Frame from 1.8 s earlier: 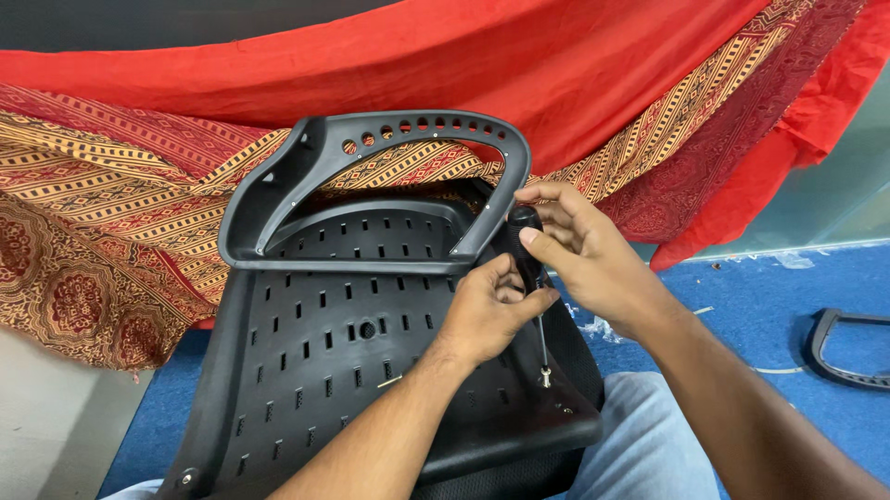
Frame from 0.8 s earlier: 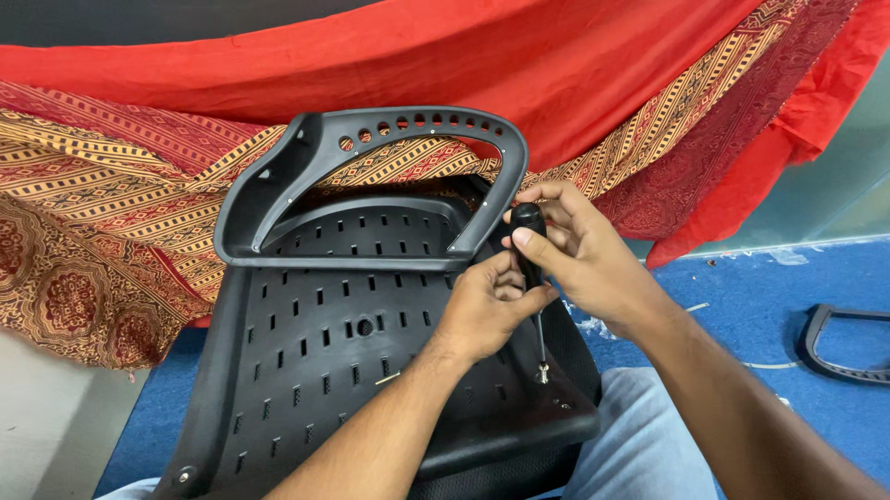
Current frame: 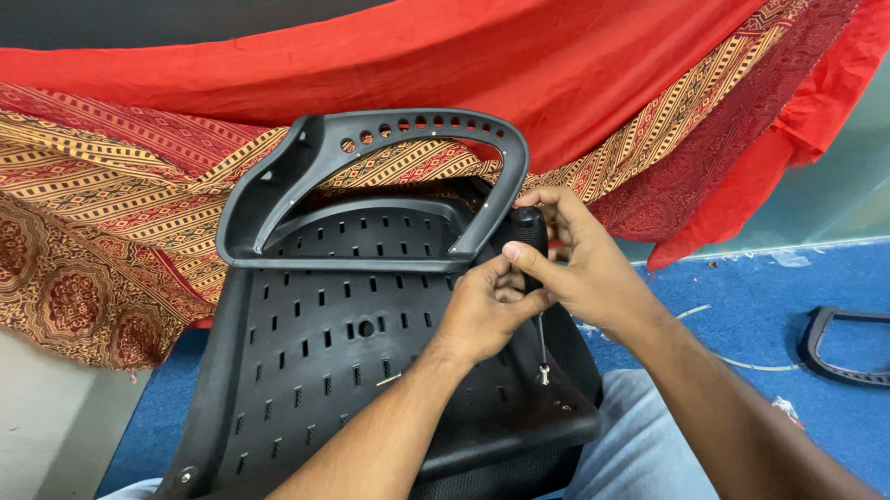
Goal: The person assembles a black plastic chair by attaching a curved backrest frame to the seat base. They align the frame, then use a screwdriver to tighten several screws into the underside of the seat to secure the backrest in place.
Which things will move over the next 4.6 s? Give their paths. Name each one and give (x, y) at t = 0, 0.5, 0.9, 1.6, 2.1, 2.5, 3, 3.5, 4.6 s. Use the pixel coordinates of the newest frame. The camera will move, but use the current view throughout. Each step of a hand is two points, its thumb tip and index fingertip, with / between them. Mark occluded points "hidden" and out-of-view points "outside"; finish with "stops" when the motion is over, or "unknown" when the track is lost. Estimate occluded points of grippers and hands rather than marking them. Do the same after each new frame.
left hand: (555, 295)/(546, 275) (551, 295)/(542, 290) (554, 297)/(535, 286) (549, 295)/(534, 297) (554, 296)/(540, 278) (552, 294)/(529, 297) (558, 299)/(540, 283) (556, 303)/(539, 301) (559, 300)/(540, 290)
right hand: (511, 249)/(519, 205) (518, 245)/(507, 210) (516, 250)/(512, 213) (520, 241)/(509, 208) (514, 240)/(515, 206) (525, 232)/(511, 205) (523, 237)/(522, 204) (526, 244)/(517, 214) (526, 251)/(527, 217)

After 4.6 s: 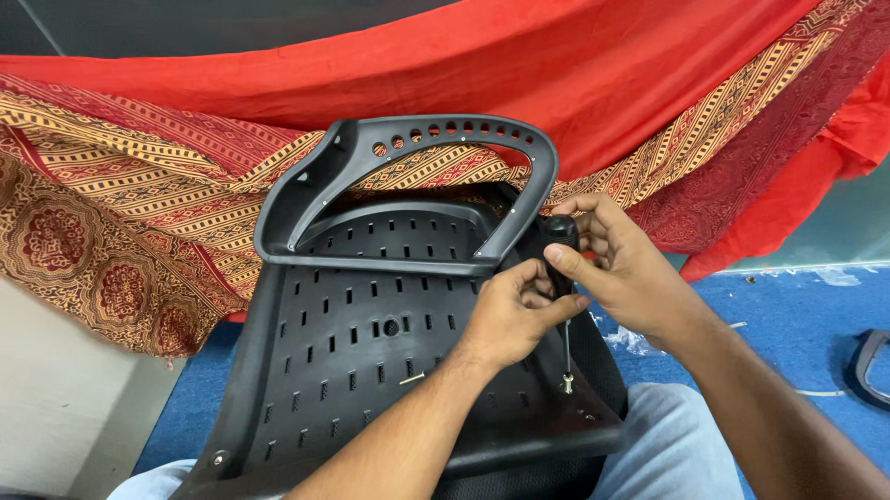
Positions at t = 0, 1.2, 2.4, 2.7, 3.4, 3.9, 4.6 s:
right hand: (553, 253)/(554, 219) (562, 241)/(551, 207) (556, 247)/(549, 218) (560, 242)/(551, 212) (563, 247)/(562, 214) (578, 244)/(564, 215) (582, 242)/(570, 213)

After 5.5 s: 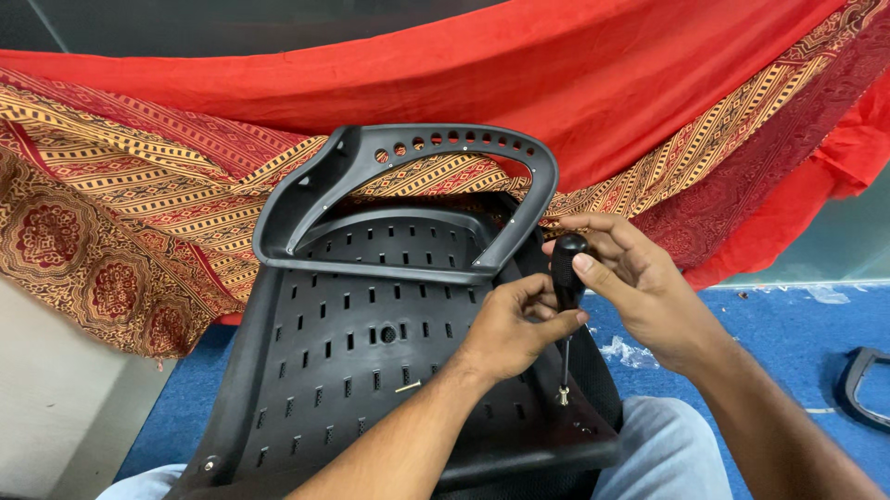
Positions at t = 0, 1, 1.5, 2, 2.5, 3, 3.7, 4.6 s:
left hand: (584, 321)/(568, 316) (587, 323)/(568, 317) (584, 317)/(553, 312) (585, 318)/(553, 310) (577, 311)/(559, 308) (583, 317)/(547, 306) (580, 314)/(566, 312) (579, 317)/(565, 314)
right hand: (578, 262)/(565, 228) (576, 262)/(567, 230) (561, 260)/(558, 228) (560, 262)/(560, 227) (566, 259)/(555, 220) (558, 264)/(567, 223) (560, 258)/(560, 225) (568, 249)/(558, 220)

